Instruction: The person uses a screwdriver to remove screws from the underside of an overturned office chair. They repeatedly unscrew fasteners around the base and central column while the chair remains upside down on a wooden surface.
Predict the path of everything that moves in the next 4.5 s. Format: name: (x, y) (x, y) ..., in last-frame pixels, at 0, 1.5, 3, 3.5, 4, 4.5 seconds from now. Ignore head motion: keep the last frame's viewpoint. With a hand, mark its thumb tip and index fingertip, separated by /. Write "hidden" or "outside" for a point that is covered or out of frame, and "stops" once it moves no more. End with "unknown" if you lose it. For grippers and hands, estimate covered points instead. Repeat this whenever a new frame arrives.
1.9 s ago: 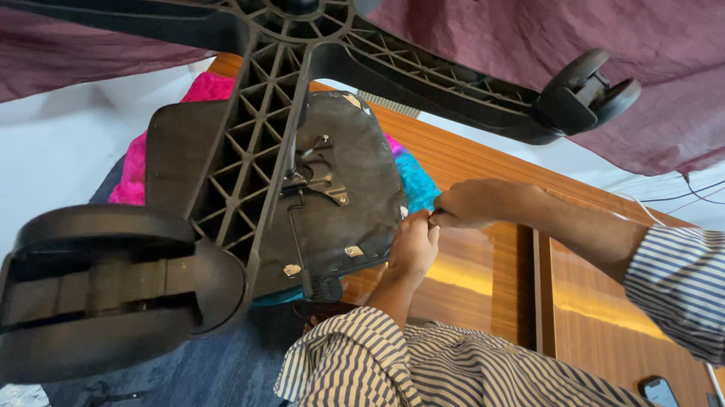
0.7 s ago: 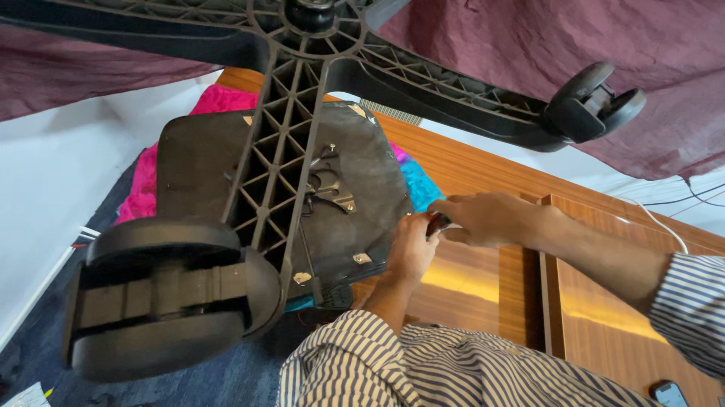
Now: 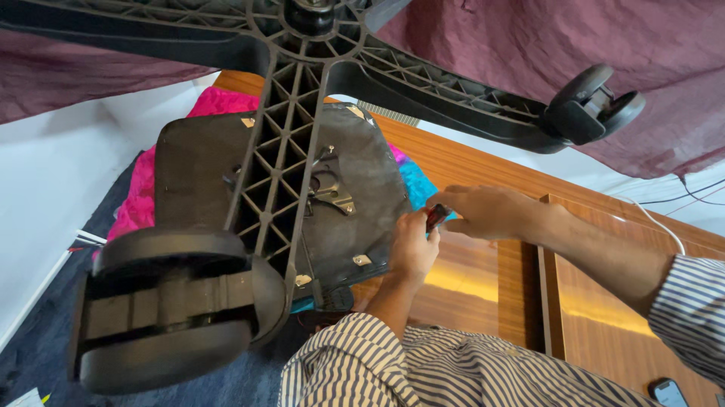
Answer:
screwdriver with dark red handle: (436, 217) (446, 212) (388, 220) (386, 224) stops
left hand: (435, 225)/(431, 213) (452, 224)/(445, 208) (367, 239)/(369, 233) (363, 253)/(366, 242) (365, 252)/(365, 240) (369, 248)/(364, 231)
right hand: (439, 228)/(425, 211) (445, 216)/(444, 201) (396, 221)/(399, 206) (394, 227)/(391, 208) (384, 211)/(399, 223) (389, 242)/(374, 232)

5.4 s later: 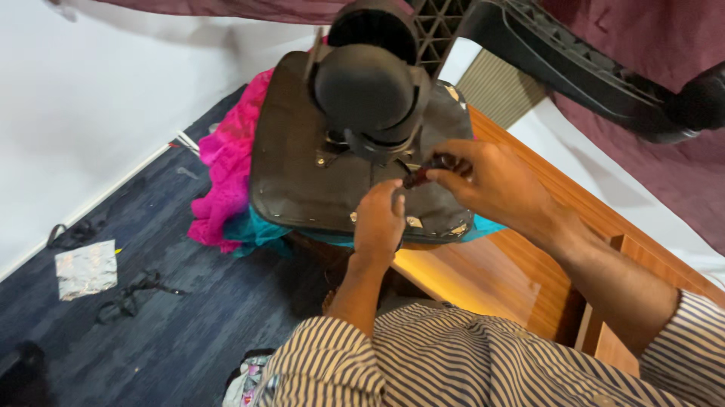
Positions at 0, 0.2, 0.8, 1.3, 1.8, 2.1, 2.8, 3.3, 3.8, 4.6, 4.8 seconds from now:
screwdriver with dark red handle: (421, 175) (391, 174) (382, 181) (376, 183) (373, 180) (372, 177) (378, 183) stops
left hand: (402, 196)/(398, 180) (361, 208)/(356, 184) (369, 221)/(362, 194) (370, 199)/(372, 174) (382, 192)/(373, 175) (392, 188)/(366, 180) (401, 187)/(386, 170) (398, 189)/(380, 169) (396, 190)/(374, 174) (394, 189)/(371, 177) (396, 188)/(379, 169)
right hand: (435, 176)/(436, 155) (401, 177)/(395, 153) (389, 183)/(382, 167) (385, 184)/(379, 170) (386, 187)/(368, 173) (384, 168)/(387, 160) (382, 191)/(368, 183) (379, 187)/(370, 172) (383, 173)/(388, 158) (380, 182)/(377, 170) (383, 180)/(366, 172)

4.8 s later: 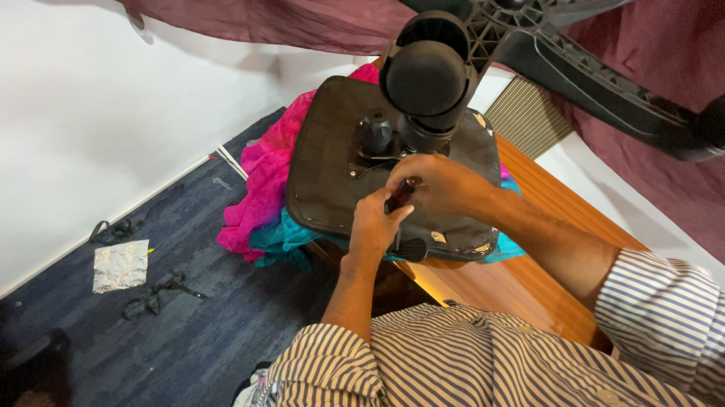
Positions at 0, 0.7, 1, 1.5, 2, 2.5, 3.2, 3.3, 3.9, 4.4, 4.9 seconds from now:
left hand: (415, 207)/(401, 189) (419, 205)/(407, 188) (419, 214)/(402, 195) (416, 209)/(403, 195) (411, 213)/(394, 198) (417, 205)/(398, 192) (417, 205)/(398, 190) (414, 202)/(397, 189) (413, 203)/(398, 182) (409, 200)/(394, 186) (406, 203)/(402, 174)
right hand: (404, 196)/(389, 188) (410, 197)/(400, 187) (407, 198)/(402, 190) (402, 205)/(390, 192) (404, 193)/(406, 183) (405, 203)/(389, 193) (413, 186)/(427, 192) (396, 190)/(402, 173) (404, 190)/(393, 179) (398, 185)/(417, 185) (395, 195)/(382, 182)

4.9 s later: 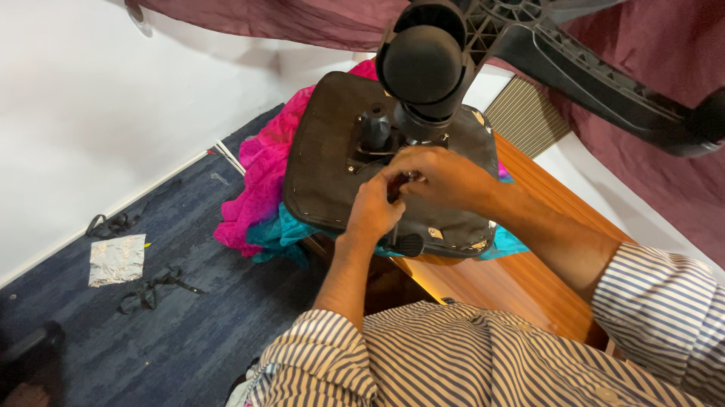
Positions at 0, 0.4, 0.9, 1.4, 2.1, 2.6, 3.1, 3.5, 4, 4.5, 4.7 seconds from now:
screwdriver with dark red handle: (395, 189) (397, 189) (401, 193) (400, 191) (397, 190) (397, 191) (397, 189) (395, 193) (397, 206) (396, 205) (391, 209)
left hand: (407, 199)/(403, 171) (409, 197)/(400, 163) (417, 206)/(396, 166) (416, 205)/(397, 170) (416, 201)/(396, 163) (413, 200)/(394, 164) (406, 197)/(399, 166) (410, 206)/(401, 191) (382, 227)/(380, 219) stops
right hand: (397, 191)/(384, 178) (397, 194)/(388, 182) (406, 182)/(418, 182) (406, 195)/(420, 190) (403, 184)/(412, 177) (398, 183)/(404, 179) (403, 194)/(390, 179) (400, 191)/(399, 175) (392, 191)/(413, 199) (406, 219)/(395, 197) (409, 212)/(399, 200)

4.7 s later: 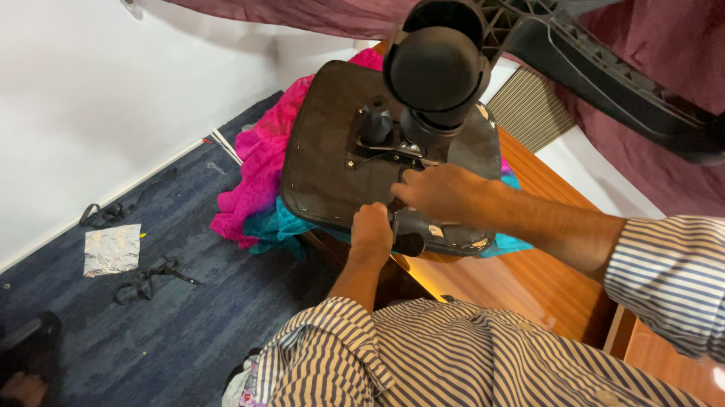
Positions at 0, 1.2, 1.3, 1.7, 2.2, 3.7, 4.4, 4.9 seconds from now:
screwdriver with dark red handle: (395, 205) (399, 209) (401, 208) (416, 194) (515, 234) (500, 236) (502, 241) (497, 233)
left hand: (389, 221)/(382, 219) (403, 213)/(390, 217) (411, 211)/(397, 211) (424, 196)/(408, 188) (489, 244)/(500, 232) (489, 252)/(492, 229) (508, 251)/(506, 234) (505, 250)/(492, 233)
right hand: (414, 208)/(403, 196) (403, 203)/(417, 200) (401, 202)/(410, 207) (416, 209)/(417, 188) (528, 230)/(531, 218) (507, 237)/(511, 231) (514, 244)/(491, 229) (503, 235)/(510, 225)

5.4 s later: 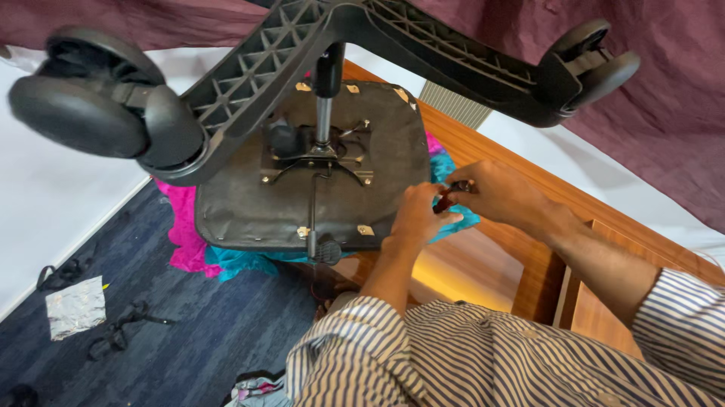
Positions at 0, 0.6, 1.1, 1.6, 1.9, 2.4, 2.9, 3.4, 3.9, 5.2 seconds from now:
screwdriver with dark red handle: (445, 200) (443, 201) (446, 204) (450, 207) (454, 204) (452, 203) (446, 200) (445, 201) (457, 200) (469, 211)
left hand: (456, 218)/(442, 194) (453, 219)/(441, 203) (448, 220)/(440, 200) (456, 222)/(449, 204) (463, 219)/(449, 195) (467, 215)/(451, 199) (459, 209)/(446, 189) (459, 211)/(452, 194) (464, 209)/(462, 192) (479, 228)/(468, 211)
right hand: (453, 200)/(447, 187) (448, 198)/(453, 187) (455, 198)/(456, 186) (464, 210)/(443, 198) (467, 208)/(448, 195) (460, 187)/(478, 196) (455, 189)/(488, 203) (457, 192)/(476, 190) (450, 195)/(443, 169) (467, 196)/(493, 217)

